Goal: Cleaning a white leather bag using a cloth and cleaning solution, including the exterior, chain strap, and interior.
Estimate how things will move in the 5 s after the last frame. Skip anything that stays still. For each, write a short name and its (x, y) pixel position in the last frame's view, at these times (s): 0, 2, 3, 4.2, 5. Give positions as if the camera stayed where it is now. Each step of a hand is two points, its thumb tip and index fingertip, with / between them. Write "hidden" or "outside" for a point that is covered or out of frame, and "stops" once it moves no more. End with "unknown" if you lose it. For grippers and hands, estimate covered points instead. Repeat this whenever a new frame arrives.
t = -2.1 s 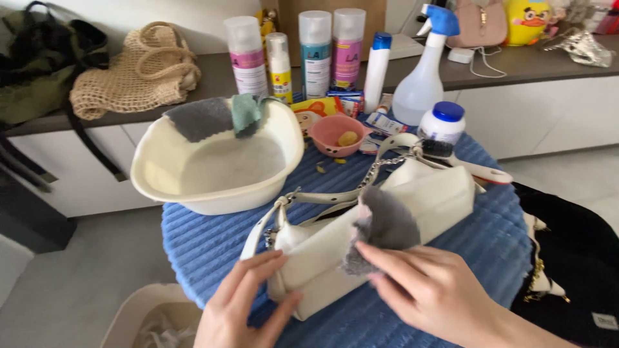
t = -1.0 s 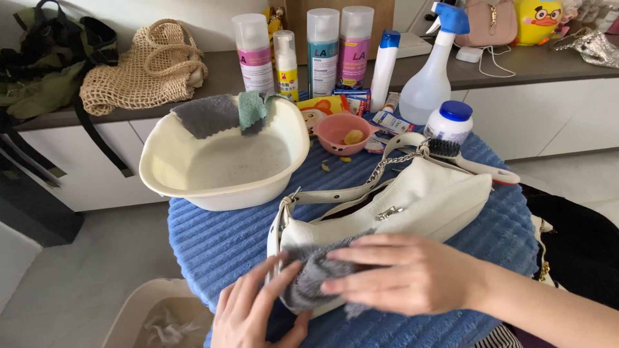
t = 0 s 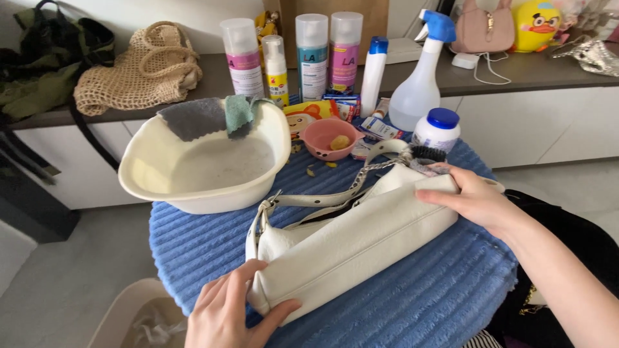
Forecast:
white leather bag: (353, 237) (349, 258) (363, 200) (310, 247) (327, 221)
grey and pink cloth: (433, 171) (459, 201) (274, 266) (364, 161) (256, 241)
left hand: (297, 305)/(262, 268) outside/(282, 295) (244, 219)/(267, 215) (219, 264)/(245, 251) (212, 279)/(217, 310)
right hand: (416, 194)/(419, 173) (460, 189)/(473, 191) outside/(248, 321) (378, 169)/(360, 153) (245, 335)/(239, 287)

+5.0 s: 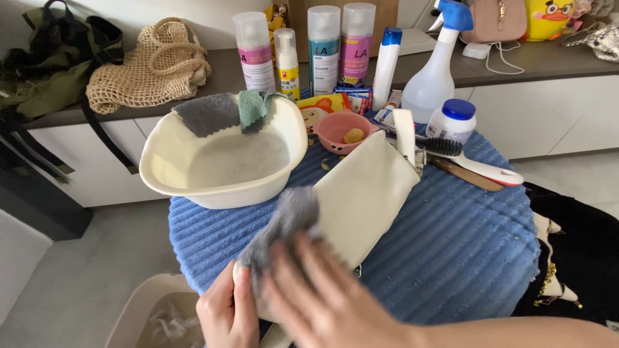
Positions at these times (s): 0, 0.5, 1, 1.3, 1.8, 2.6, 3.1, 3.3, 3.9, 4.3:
white leather bag: (348, 213) (314, 224) (318, 221) (322, 219) (311, 226) (334, 211) (312, 207) (314, 215) (317, 198) (367, 185)
grey and pink cloth: (282, 232) (328, 172) (396, 141) (406, 132) (382, 150) (241, 257) (283, 223) (300, 209) (395, 143) (435, 139)
left hand: (237, 270)/(242, 301) (234, 266)/(235, 288) (237, 262)/(238, 283) (237, 260)/(238, 281) (235, 262)/(238, 274) (233, 264)/(227, 291) (235, 252)/(223, 275) (238, 259)/(234, 235) (267, 271)/(262, 244) (340, 227)/(329, 184)
right hand: (276, 324)/(268, 277) (338, 227)/(334, 191) (399, 153)/(397, 140) (418, 146)/(410, 131) (369, 192)/(372, 151) (270, 312)/(235, 292) unknown

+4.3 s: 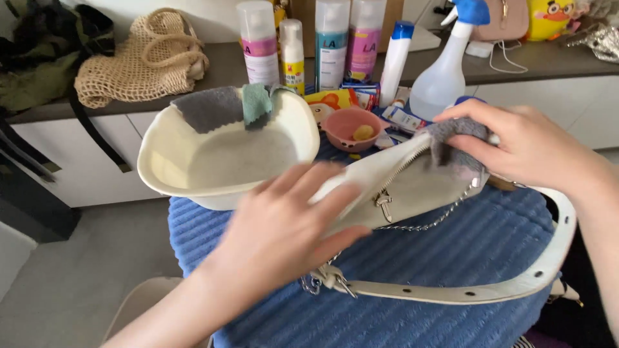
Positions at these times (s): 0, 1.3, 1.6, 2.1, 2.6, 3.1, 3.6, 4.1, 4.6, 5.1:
white leather bag: (387, 189) (397, 201) (405, 203) (432, 196) (427, 196) (433, 189) (445, 198) (438, 201) (428, 201) (429, 191)
grey and pink cloth: (457, 140) (490, 175) (471, 148) (453, 210) hidden hidden hidden hidden hidden hidden
left hand: (364, 236)/(353, 189) (403, 272)/(388, 268) (373, 211)/(398, 199) (384, 207)/(418, 178) (385, 198)/(427, 181) (379, 197)/(425, 177) (397, 203)/(444, 198) (384, 222)/(445, 189) (355, 210)/(421, 181) (365, 209)/(417, 176)
right hand: (458, 144)/(438, 129) (496, 164)/(485, 160) (492, 165)/(488, 161) (416, 238)/(461, 259) (376, 232)/(383, 239) (402, 220)/(400, 218) (374, 213)/(370, 209) (404, 240)/(389, 235) (470, 216)/(469, 223) (402, 221)/(402, 219)

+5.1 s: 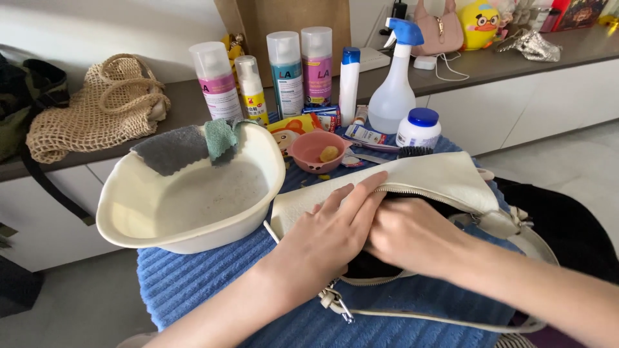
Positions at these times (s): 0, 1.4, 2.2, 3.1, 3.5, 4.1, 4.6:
white leather bag: (392, 198) (392, 213) (383, 219) (383, 207) (376, 206) (370, 205) (367, 209)
grey and pink cloth: hidden (392, 203) (433, 250) (412, 127) (368, 124) (375, 86) (361, 151)
left hand: (336, 225)/(378, 185) (343, 276)/(374, 192) (369, 244)/(385, 208) (321, 176)/(354, 180) (342, 189)/(344, 174) (341, 175)/(343, 153) (337, 147)/(314, 181)
right hand: (375, 231)/(375, 228) (413, 221)/(406, 219) (428, 239)/(416, 234) (381, 117)/(379, 116) (344, 124)/(344, 120) (399, 72)/(416, 78) (376, 138)/(353, 125)

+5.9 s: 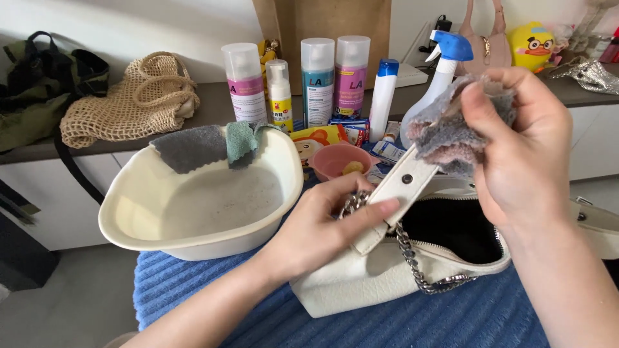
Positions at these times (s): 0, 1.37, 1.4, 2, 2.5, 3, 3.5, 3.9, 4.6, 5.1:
white leather bag: (401, 251) (412, 259) (412, 260) (398, 251) (405, 252) (402, 276) (405, 270) (405, 262) (417, 250) (397, 270)
grey and pink cloth: (455, 128) (395, 218) (395, 221) (392, 190) (441, 167) (365, 217) (374, 213) (428, 204) (502, 213) (442, 235)
left hand: (394, 205)/(383, 215) (394, 251)/(368, 210) (394, 253)/(370, 212) (374, 235)/(387, 188) (355, 247)/(394, 183) (386, 258)/(374, 280) (369, 229)/(367, 261) (350, 210)/(339, 258) (408, 271)/(409, 220) (399, 236)/(374, 273)
right hand: (468, 89)/(475, 88) (379, 190)/(392, 206) (383, 186)/(387, 209) (398, 181)/(384, 202) (427, 148)/(429, 160) (357, 217)/(392, 216) (372, 215)/(360, 199) (406, 238)/(419, 213) (482, 200)/(477, 195) (412, 255)/(415, 214)

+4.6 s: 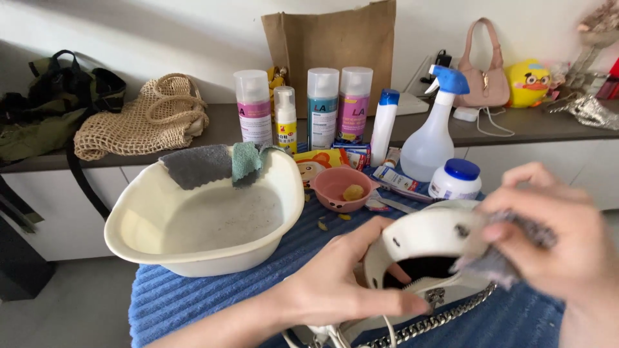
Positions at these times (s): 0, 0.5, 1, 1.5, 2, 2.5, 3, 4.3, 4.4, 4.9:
white leather bag: (421, 280) (401, 300) (399, 285) (393, 278) (372, 261) (375, 261) (381, 262) (366, 277) (366, 278) (339, 293)
grey and pink cloth: (505, 246) (446, 266) (482, 230) (472, 195) (439, 213) (466, 198) (551, 178) outside outside (437, 254)
left hand: (412, 301)/(413, 249) (403, 266)/(379, 302) (337, 215)/(347, 254) (307, 193)/(351, 207) (298, 190)/(341, 201) (311, 195)/(340, 212) (353, 216)/(370, 190) (375, 194)/(373, 183) (381, 202)/(377, 174) (381, 213)/(403, 212)
right hand: (485, 233)/(480, 228) (415, 286)/(418, 243) (465, 242)/(442, 218) (485, 183)/(449, 178) (444, 220)/(436, 196) (451, 183)/(453, 209) (579, 156)/(543, 179) outside outside (409, 255)/(407, 230)

